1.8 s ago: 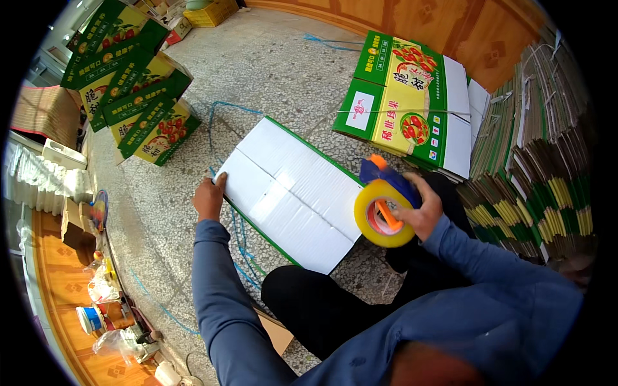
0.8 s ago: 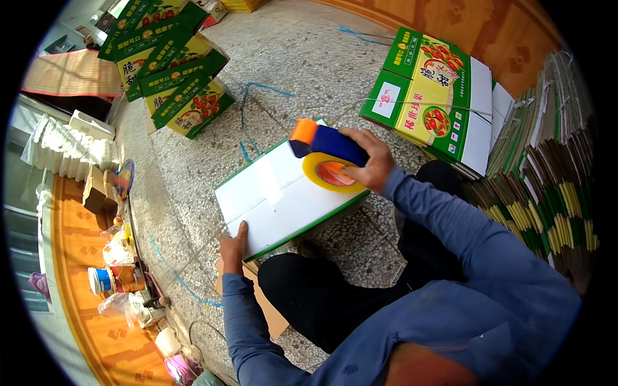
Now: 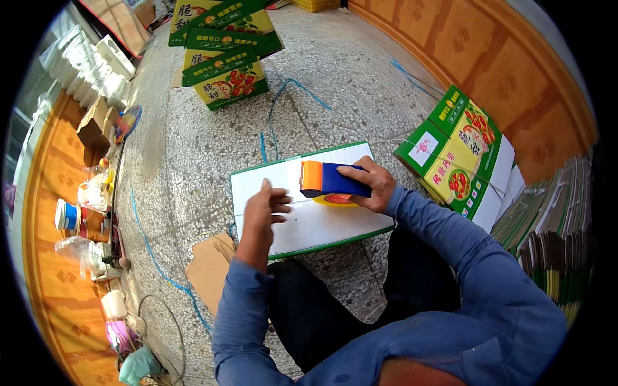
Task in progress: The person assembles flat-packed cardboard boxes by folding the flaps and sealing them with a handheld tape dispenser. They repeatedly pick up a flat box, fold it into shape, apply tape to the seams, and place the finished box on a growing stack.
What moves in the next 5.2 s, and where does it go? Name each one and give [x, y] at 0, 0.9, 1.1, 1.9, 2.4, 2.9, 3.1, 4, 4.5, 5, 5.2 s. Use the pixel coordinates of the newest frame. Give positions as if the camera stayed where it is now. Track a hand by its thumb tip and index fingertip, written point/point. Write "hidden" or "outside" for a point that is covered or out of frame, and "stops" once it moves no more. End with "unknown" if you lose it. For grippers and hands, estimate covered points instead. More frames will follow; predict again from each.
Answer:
blue and orange tape dispenser: [331, 182] [296, 197] [285, 202] [289, 200] [368, 178] [433, 172] [434, 174] [422, 232] hidden hidden hidden
green and yellow printed cardboard box: [307, 201] [307, 201] [307, 201] [320, 208] [314, 203] [315, 201] [314, 201] [304, 204] [317, 240] [301, 191] [281, 185]
left hand: [266, 181]/[282, 194] [207, 217]/[208, 221] [215, 220]/[216, 226] [242, 200]/[239, 213] [228, 201]/[239, 212] [226, 201]/[235, 211] [227, 200]/[236, 210] [227, 206]/[236, 212] [227, 241]/[243, 244] [199, 223]/[218, 212] [187, 209]/[209, 200]
right hand: [350, 200]/[339, 170] [321, 202]/[294, 188] [314, 201]/[285, 192] [308, 208]/[286, 199] [386, 186]/[363, 176] [454, 177]/[437, 168] [449, 177]/[432, 172] [419, 243]/[426, 237] [376, 174]/[370, 179] [382, 154]/[366, 154] [369, 144]/[352, 146]

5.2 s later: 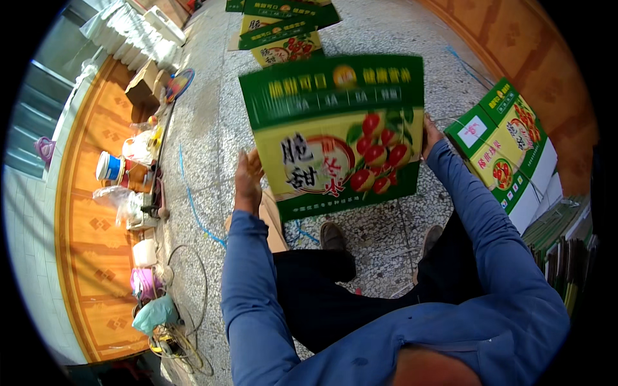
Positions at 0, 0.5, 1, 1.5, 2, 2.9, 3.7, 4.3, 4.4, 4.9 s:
green and yellow printed cardboard box: [336, 140] [324, 141] [341, 135] [331, 140] [336, 138] [336, 160] [336, 140] [242, 129] stops
brown cardboard insert sheet: [270, 227] [270, 227] [242, 241] [249, 249] [207, 189] [362, 94] [314, 151] hidden hidden hidden
left hand: [240, 154]/[262, 149] [275, 239]/[267, 242] [281, 266]/[278, 267] [256, 273]/[256, 276] [196, 234]/[198, 237] [260, 152]/[259, 152] [271, 146]/[270, 151] [306, 149]/[301, 149] [297, 151]/[294, 153] [355, 153]/[347, 153]
right hand: [421, 114]/[405, 115] [401, 136]/[406, 131] [406, 133]/[411, 130] [395, 136]/[400, 133] [386, 130]/[400, 105] [415, 104]/[414, 99] [401, 135]/[406, 138] [272, 123]/[281, 116] [257, 118]/[266, 108] [340, 242]/[325, 225]

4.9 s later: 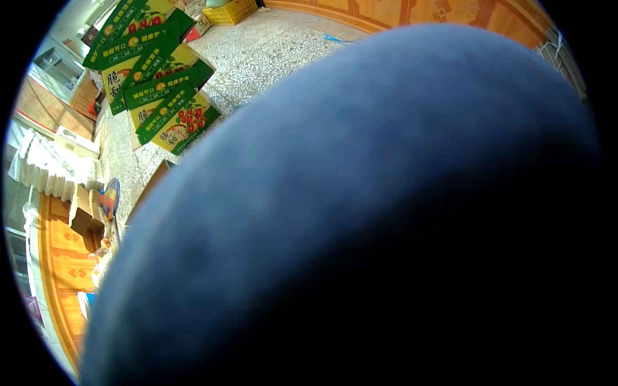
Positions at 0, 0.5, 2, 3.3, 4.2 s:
green and yellow printed cardboard box: [550, 53] [550, 53] [420, 90] [270, 195] [318, 182]
left hand: [270, 202]/[265, 205] [290, 198]/[282, 201] [293, 187]/[291, 188] [240, 174]/[246, 175] [265, 256]/[258, 243]
right hand: [274, 317]/[258, 304] [369, 324]/[338, 314] [442, 151]/[444, 161] [307, 228]/[308, 211] [346, 119]/[349, 118]

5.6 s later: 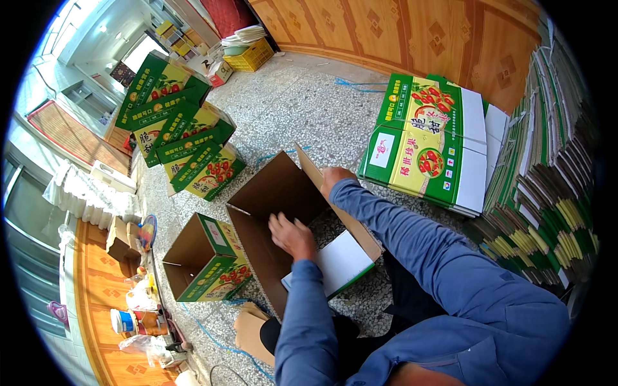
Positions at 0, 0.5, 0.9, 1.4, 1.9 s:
green and yellow printed cardboard box: [301, 232] [294, 244] [292, 248] [310, 237] [308, 242]
left hand: [296, 221]/[281, 215] [291, 212]/[290, 214] [209, 227]/[211, 221] [278, 200]/[260, 193] [279, 196]/[272, 190]
right hand: [327, 185]/[328, 181] [301, 198]/[304, 185] [301, 222]/[300, 206] [306, 225]/[305, 205] [311, 239]/[305, 217]

